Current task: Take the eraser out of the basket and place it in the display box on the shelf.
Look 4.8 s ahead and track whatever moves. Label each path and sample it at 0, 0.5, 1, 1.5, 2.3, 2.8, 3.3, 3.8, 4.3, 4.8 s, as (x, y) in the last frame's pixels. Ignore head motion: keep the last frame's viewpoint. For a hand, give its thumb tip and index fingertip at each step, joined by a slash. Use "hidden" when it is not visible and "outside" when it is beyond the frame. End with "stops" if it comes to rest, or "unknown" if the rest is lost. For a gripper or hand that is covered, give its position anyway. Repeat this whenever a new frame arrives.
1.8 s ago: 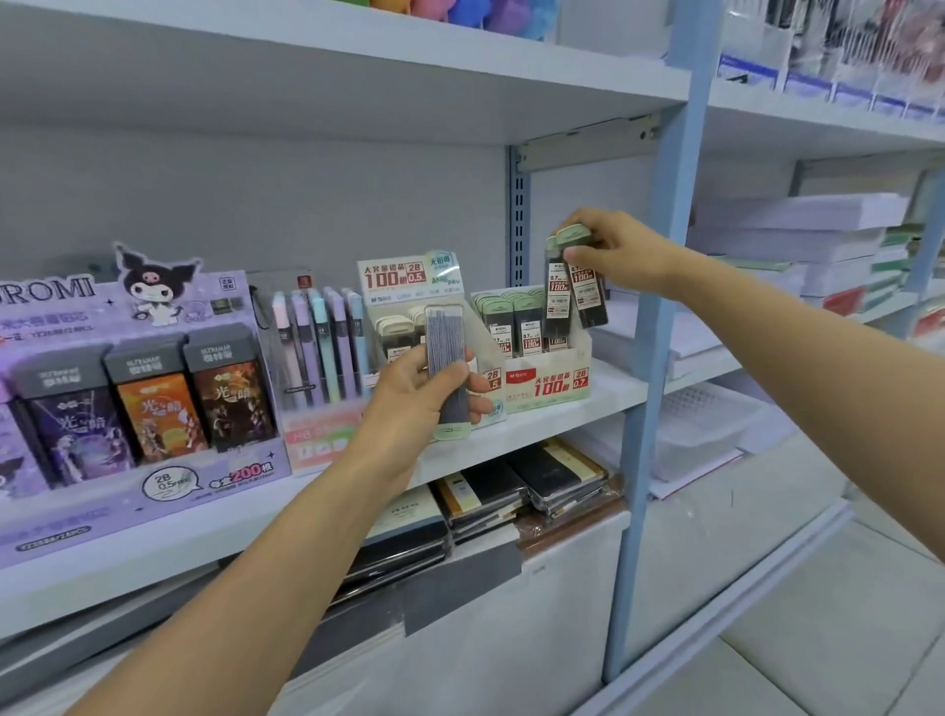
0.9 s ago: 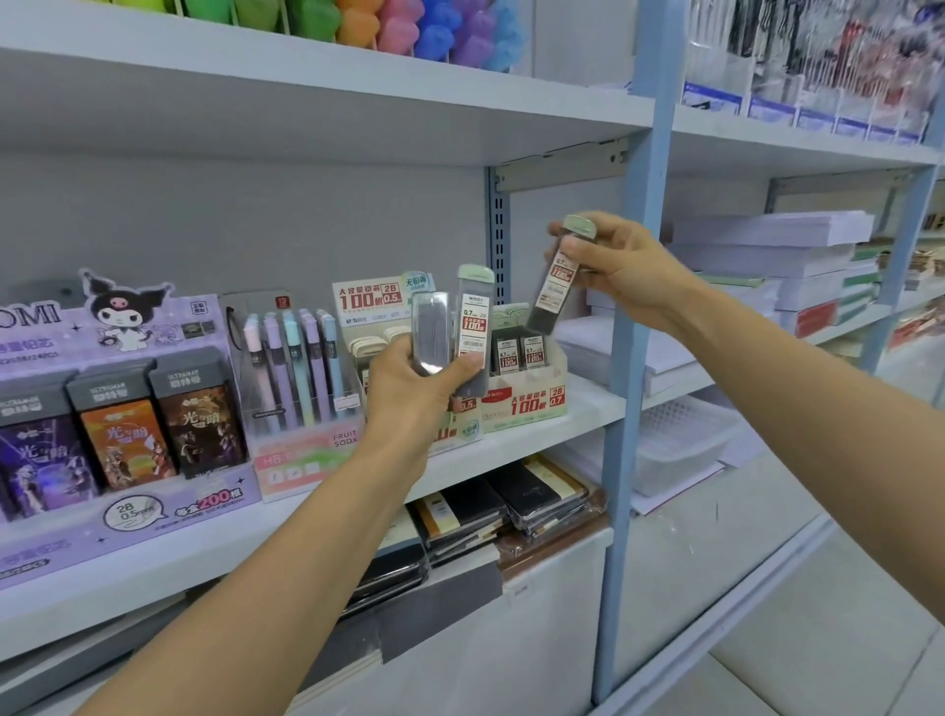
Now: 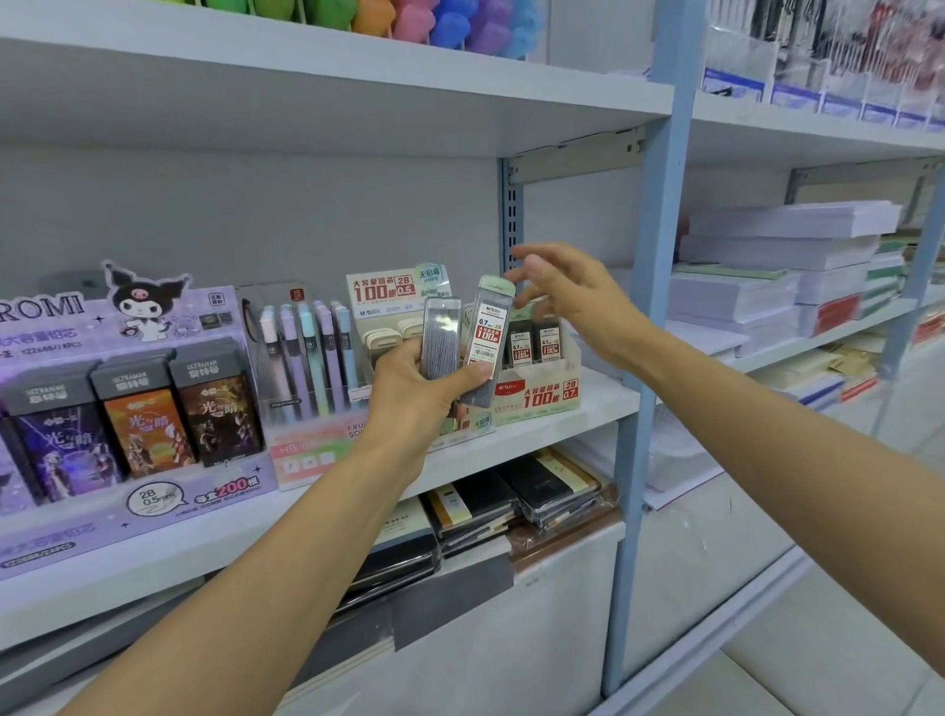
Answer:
green-capped pencil lead case: (486, 340) (511, 323) (494, 355) hidden hidden hidden hidden hidden hidden hidden
green-capped pencil lead case: (440, 343) (428, 367) (438, 371) (450, 321) (514, 308) (499, 353) stops
left hand: (489, 362)/(470, 340) (451, 362)/(447, 344) (459, 377)/(445, 359) (448, 317)/(466, 333) (461, 442)/(455, 359) (457, 445)/(458, 358) (419, 653)/(436, 630) outside outside outside
right hand: (521, 269)/(510, 259) (522, 284)/(511, 276) (485, 287)/(473, 266) (496, 345)/(477, 350) (530, 281)/(529, 269) (509, 339)/(501, 315) (459, 542)/(444, 538) outside outside outside

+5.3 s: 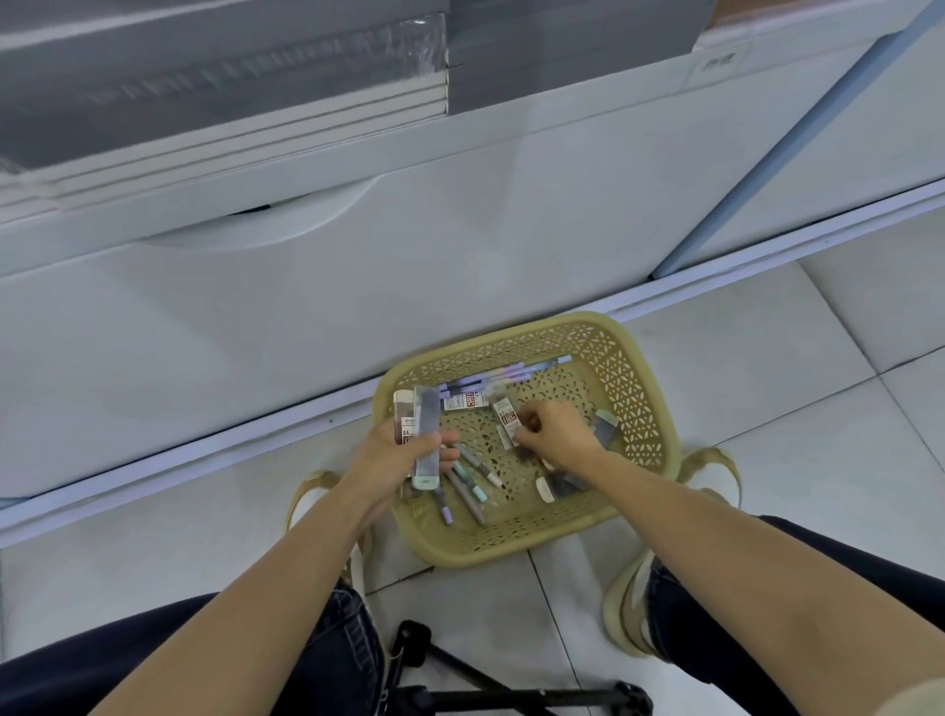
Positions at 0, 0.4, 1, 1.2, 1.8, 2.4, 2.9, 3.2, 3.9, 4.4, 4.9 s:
cream-capped pencil lead case: (405, 425) (429, 419) (395, 409) (383, 407) (387, 389) (424, 347) (519, 18) hidden hidden hidden hidden
green-capped pencil lead case: (427, 437) (448, 442) (432, 395) (418, 394) (438, 388) (464, 319) (554, 118) outside hidden hidden hidden
green-capped pencil lead case: (509, 422) (484, 370) (475, 398) (454, 406) (490, 372) (486, 313) outside hidden hidden hidden hidden
left hand: (440, 435)/(443, 425) (471, 435)/(470, 422) (436, 404)/(438, 401) (424, 402)/(428, 402) (431, 379)/(432, 389) (485, 367)/(473, 352) outside unknown
right hand: (522, 429)/(529, 433) (478, 382)/(467, 377) (470, 404)/(455, 391) (453, 421)/(448, 397) (477, 383)/(466, 379) (478, 328)/(470, 299) outside unknown

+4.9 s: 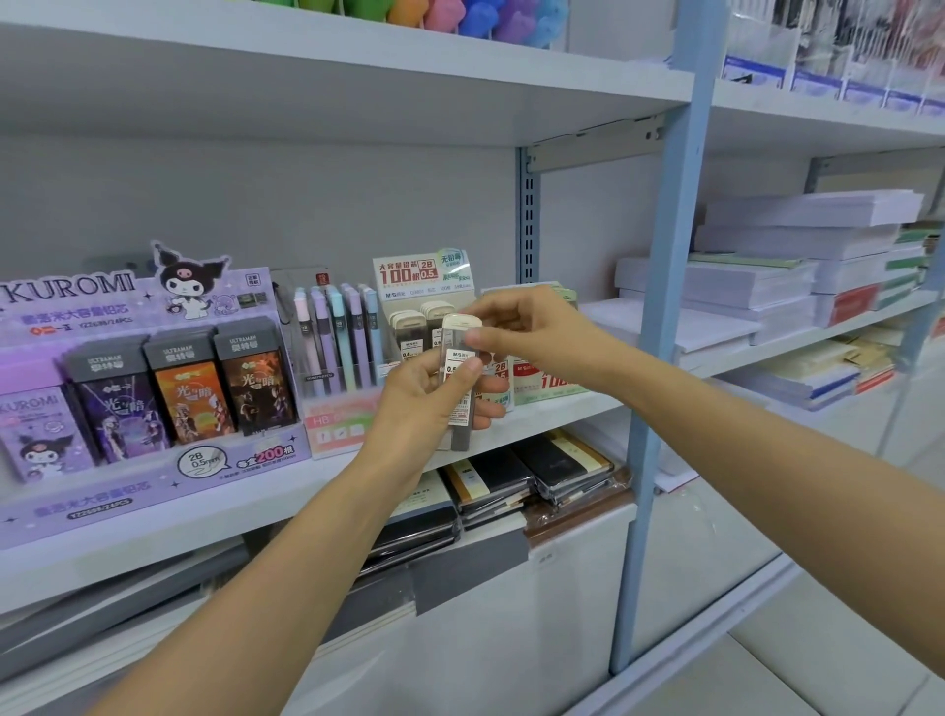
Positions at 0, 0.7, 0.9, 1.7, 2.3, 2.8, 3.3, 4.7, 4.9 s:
cream-capped pencil lead case: (459, 379) (451, 309) (463, 279) (464, 335) hidden hidden hidden (465, 339) (465, 339)
mint green mechanical pencil: outside outside outside outside outside outside outside (457, 608) (442, 497)
grey mechanical pencil with white cap: hidden hidden hidden hidden hidden hidden outside (364, 644) (347, 551)
grey mechanical pencil: hidden hidden hidden hidden hidden hidden outside (347, 665) (331, 572)
left hand: (477, 357)/(484, 351) (413, 423)/(421, 361) (409, 426)/(420, 363) (411, 426)/(422, 358) outside outside outside (413, 674)/(408, 668) (398, 568)/(399, 568)
right hand: (466, 332)/(453, 318) (461, 278)/(455, 270) (477, 246)/(471, 241) (462, 298)/(459, 287) (465, 666)/(469, 690) outside outside (478, 573)/(460, 566) (463, 457)/(449, 435)

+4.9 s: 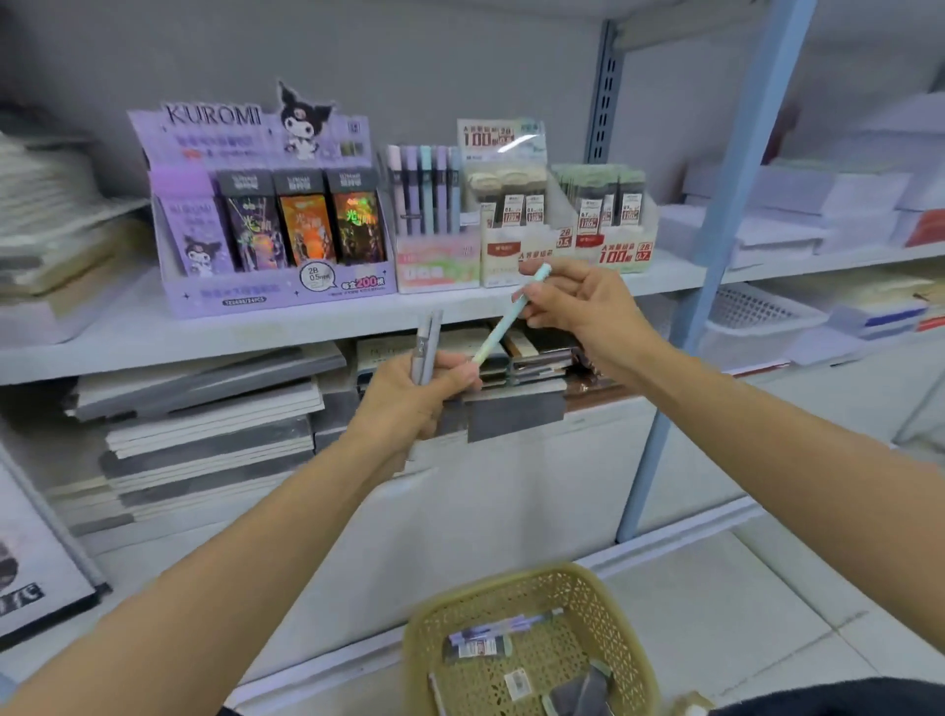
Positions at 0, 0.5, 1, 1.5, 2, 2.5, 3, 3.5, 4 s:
mint green mechanical pencil: (509, 317) (456, 142) (409, 162) (400, 184) (401, 191) (399, 187) stops
grey mechanical pencil with white cap: (431, 348) (364, 163) (349, 177) (344, 183) (343, 186) (359, 213) (365, 169) (406, 209) (431, 154)
grey mechanical pencil: (418, 362) (351, 176) (336, 194) (330, 220) (328, 223) (343, 228) (289, 202) (348, 181) (338, 213)
left hand: (470, 365)/(469, 370) (366, 184)/(396, 194) (356, 187)/(384, 192) (351, 187)/(381, 192) (351, 185)/(381, 191) (369, 180)/(395, 186) (337, 167)/(345, 160) (409, 172)/(411, 172) (325, 177)/(345, 198)
right hand: (530, 289)/(519, 272) (477, 107)/(475, 103) (404, 135)/(408, 142) (401, 136)/(393, 129) (400, 148)/(397, 148) (368, 139)/(363, 144) (439, 202)/(427, 198) (390, 144)/(384, 141) (446, 110)/(444, 109)

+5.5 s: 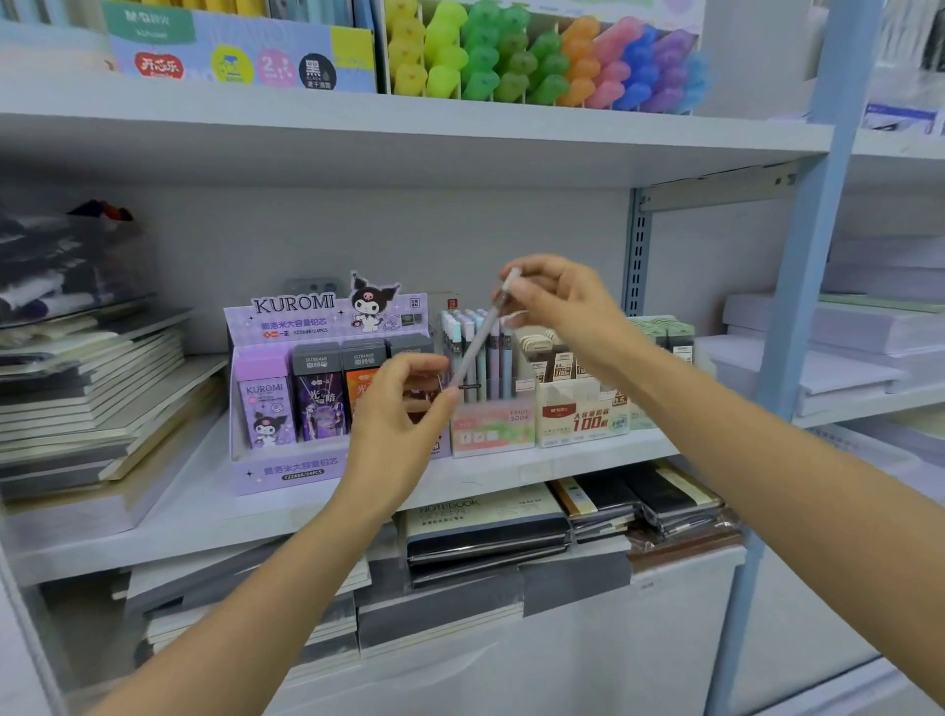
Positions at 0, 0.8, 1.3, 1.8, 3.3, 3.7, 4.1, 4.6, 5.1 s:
grey mechanical pencil: (481, 334) (488, 360) hidden hidden hidden hidden hidden hidden hidden
left hand: (454, 390)/(449, 364) (461, 439)/(467, 369) (461, 533)/(480, 499) outside outside outside outside outside outside
right hand: (512, 288)/(498, 281) (490, 315)/(483, 301) (500, 417)/(489, 421) outside outside outside outside outside outside

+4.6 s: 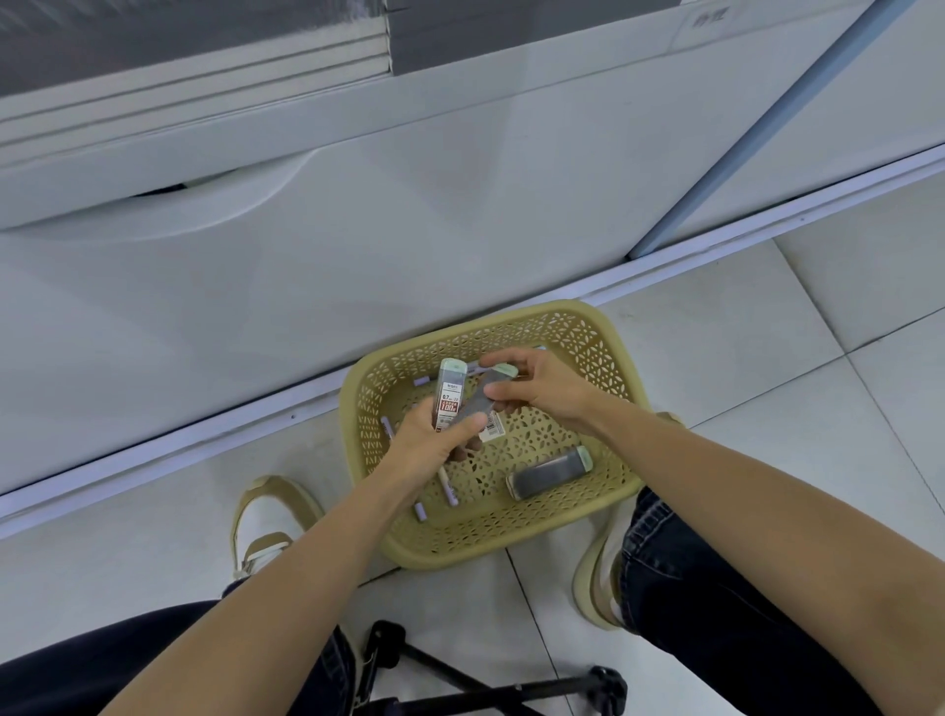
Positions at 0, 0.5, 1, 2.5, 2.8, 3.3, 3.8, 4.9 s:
green-capped pencil lead case: (449, 402) (467, 401) (442, 423) (332, 402) (323, 373) outside hidden hidden
green-capped pencil lead case: (484, 397) (478, 409) (453, 426) (353, 402) (349, 372) hidden hidden hidden
green-capped pencil lead case: (555, 469) (555, 469) (547, 481) (499, 431) (510, 504) hidden hidden hidden
cream-capped pencil lead case: (534, 481) (534, 481) (531, 490) (386, 390) (393, 358) hidden hidden hidden
left hand: (483, 415)/(471, 406) (480, 411)/(489, 417) (460, 435)/(462, 427) (423, 373)/(422, 361) (432, 362)/(422, 353) (503, 158)/(444, 97) unknown
right hand: (486, 391)/(479, 365) (487, 376)/(486, 381) (543, 492)/(532, 468) (496, 324)/(525, 320) (485, 393)/(482, 376) outside unknown

